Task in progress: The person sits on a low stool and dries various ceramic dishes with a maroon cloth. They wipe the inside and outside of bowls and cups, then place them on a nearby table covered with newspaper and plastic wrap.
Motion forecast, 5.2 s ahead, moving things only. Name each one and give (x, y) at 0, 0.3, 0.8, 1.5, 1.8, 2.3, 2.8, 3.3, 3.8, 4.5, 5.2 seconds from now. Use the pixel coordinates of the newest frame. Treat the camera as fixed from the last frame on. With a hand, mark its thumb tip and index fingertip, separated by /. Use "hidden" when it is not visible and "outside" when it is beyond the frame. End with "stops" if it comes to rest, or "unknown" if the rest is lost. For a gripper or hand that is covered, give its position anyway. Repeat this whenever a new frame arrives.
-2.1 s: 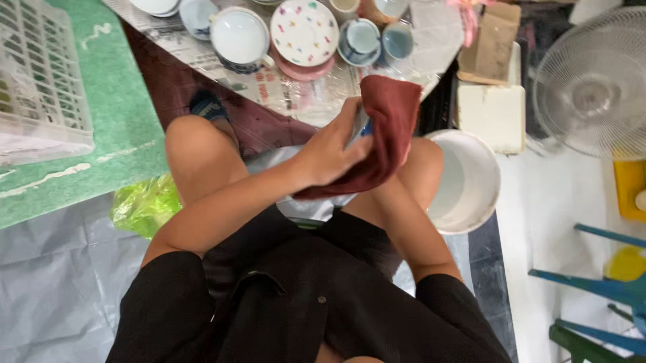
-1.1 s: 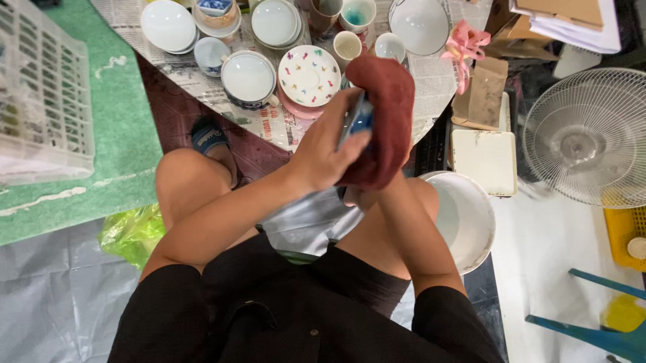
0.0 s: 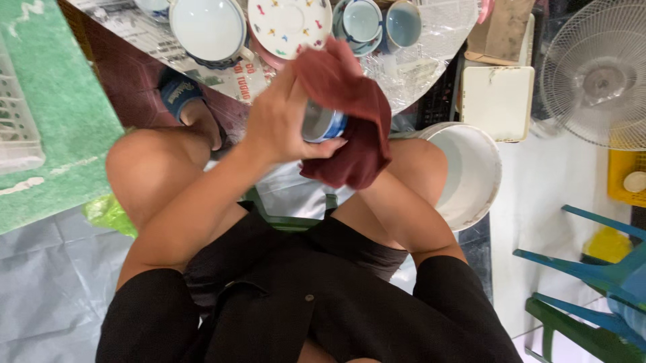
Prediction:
blue and white checkered cup: (324, 121) (320, 127) (323, 125) (308, 98) (320, 108) (312, 99) (281, 91) (302, 87) (279, 86) (293, 100) (280, 103)
maroon cloth: (355, 119) (363, 128) (360, 116) (356, 102) (399, 76) (393, 74) (306, 90) (317, 129) (295, 112) (306, 128) (297, 130)
left hand: (345, 137)/(315, 57) (327, 153)/(323, 84) (337, 157)/(326, 82) (325, 131)/(296, 46) (314, 139)/(312, 67) (291, 84)/(318, 65) (270, 52)/(323, 49) (286, 115)/(301, 56) (258, 63)/(305, 62) (274, 72)/(305, 66) (261, 111)/(295, 78)
right hand: (321, 99)/(312, 50) (311, 117)/(319, 64) (329, 107)/(315, 64) (339, 97)/(331, 67) (395, 89)/(404, 64) (383, 87)/(390, 69) (322, 129)/(305, 91) (309, 138)/(306, 96) (299, 138)/(295, 120) (302, 153)/(302, 132) (296, 144)/(296, 134)

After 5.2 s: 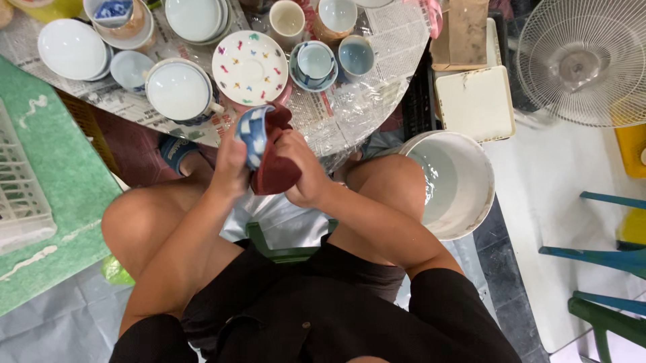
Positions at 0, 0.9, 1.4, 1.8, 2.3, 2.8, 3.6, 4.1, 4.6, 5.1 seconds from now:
blue and white checkered cup: (253, 135) (263, 161) (254, 152) (296, 147) (285, 147) (281, 137) (253, 156) (245, 178) (285, 165) (255, 130)
maroon cloth: (275, 156) (292, 181) (286, 166) (335, 164) (339, 156) (376, 115) (278, 157) (278, 182) (312, 152) (275, 137)
left hand: (233, 146)/(267, 109) (226, 171)/(277, 123) (213, 157)/(263, 118) (300, 174)/(301, 114) (300, 169)/(290, 113) (253, 143)/(278, 106) (252, 149)/(265, 125) (252, 195)/(249, 145) (303, 194)/(283, 138) (240, 102)/(281, 112)
right hand: (276, 169)/(273, 161) (276, 201)/(275, 185) (275, 189)/(278, 174) (341, 159)/(319, 121) (327, 145)/(311, 118) (377, 119)/(378, 100) (289, 172)/(273, 162) (268, 201)/(258, 188) (305, 137)/(295, 130) (276, 152)/(257, 141)

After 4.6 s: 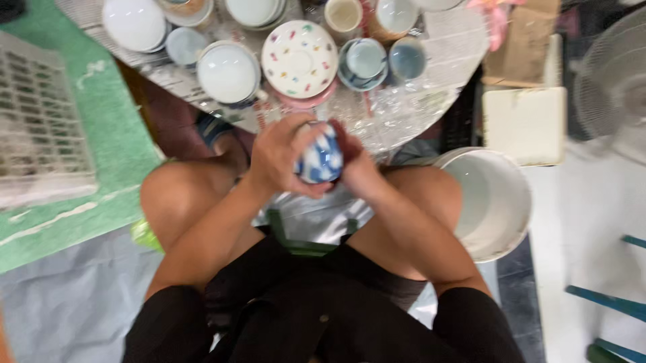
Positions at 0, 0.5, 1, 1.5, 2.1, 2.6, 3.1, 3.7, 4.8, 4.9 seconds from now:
blue and white checkered cup: (317, 153) (290, 117) (309, 132) (293, 101) hidden hidden hidden (282, 127) (320, 113) (319, 110)
maroon cloth: (341, 146) (308, 127) (323, 159) (421, 110) (297, 114) (301, 127) (313, 137) (314, 129) (351, 125) (350, 122)
left hand: (329, 184)/(320, 126) (283, 88)/(316, 104) (323, 153)/(315, 97) (252, 84)/(306, 75) (306, 109)/(304, 81) (308, 107)/(310, 74) (287, 128)/(318, 102) (294, 141)/(299, 85) (330, 148)/(312, 73) (329, 146)/(313, 73)
right hand: (337, 130)/(327, 122) (305, 142)/(291, 128) (314, 136)/(309, 111) (354, 111)/(377, 64) (317, 142)/(308, 120) (312, 156)/(302, 147) (308, 169)/(307, 168) (304, 159)/(308, 154) (334, 138)/(345, 112) (337, 139)/(342, 115)

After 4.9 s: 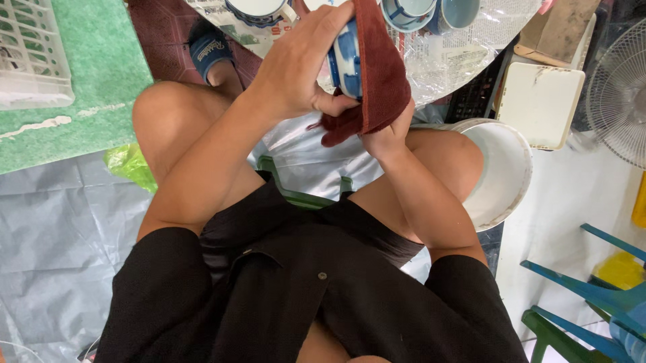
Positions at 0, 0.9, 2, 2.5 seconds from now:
blue and white checkered cup: (345, 58) (344, 62) (334, 87) (271, 37)
maroon cloth: (378, 77) (394, 84) (359, 78) (327, 93)
left hand: (353, 103)/(346, 8) (344, 100)/(335, 19) (349, 89)/(341, 36) (283, 76)/outside
right hand: (361, 96)/(370, 68) (384, 75)/(395, 43) (358, 62)/(373, 33) (307, 83)/(309, 53)

